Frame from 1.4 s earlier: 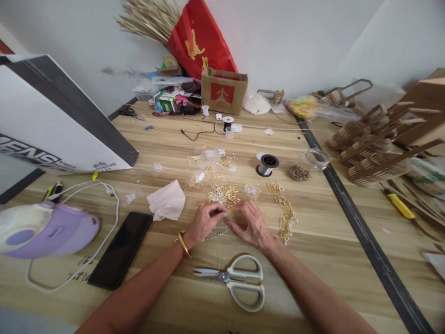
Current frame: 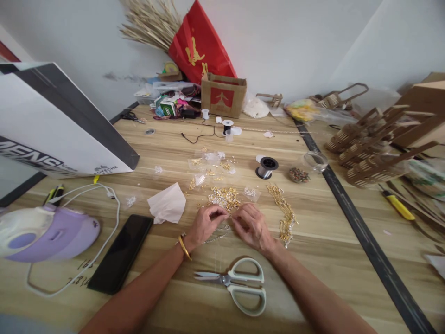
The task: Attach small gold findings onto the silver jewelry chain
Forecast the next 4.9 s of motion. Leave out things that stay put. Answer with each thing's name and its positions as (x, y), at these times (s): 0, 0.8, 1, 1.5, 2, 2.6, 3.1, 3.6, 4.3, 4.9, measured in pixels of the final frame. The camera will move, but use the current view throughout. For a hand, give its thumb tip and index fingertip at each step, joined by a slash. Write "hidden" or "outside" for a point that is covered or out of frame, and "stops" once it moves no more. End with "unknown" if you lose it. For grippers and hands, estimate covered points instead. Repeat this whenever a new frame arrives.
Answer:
left hand: (228, 216)/(228, 218) (228, 217)/(228, 220) (227, 216)/(228, 218) (229, 217)/(228, 222) (228, 219)/(229, 223) (227, 218)/(227, 223) (227, 218)/(228, 222) (220, 207)/(220, 211) (214, 209)/(218, 209) (211, 207)/(214, 208)

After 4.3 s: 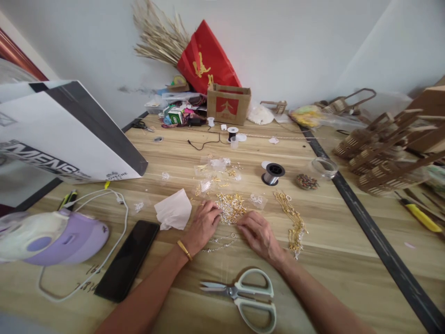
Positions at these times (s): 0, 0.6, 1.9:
left hand: (220, 216)/(225, 216) (218, 214)/(220, 215) (213, 210)/(222, 209)

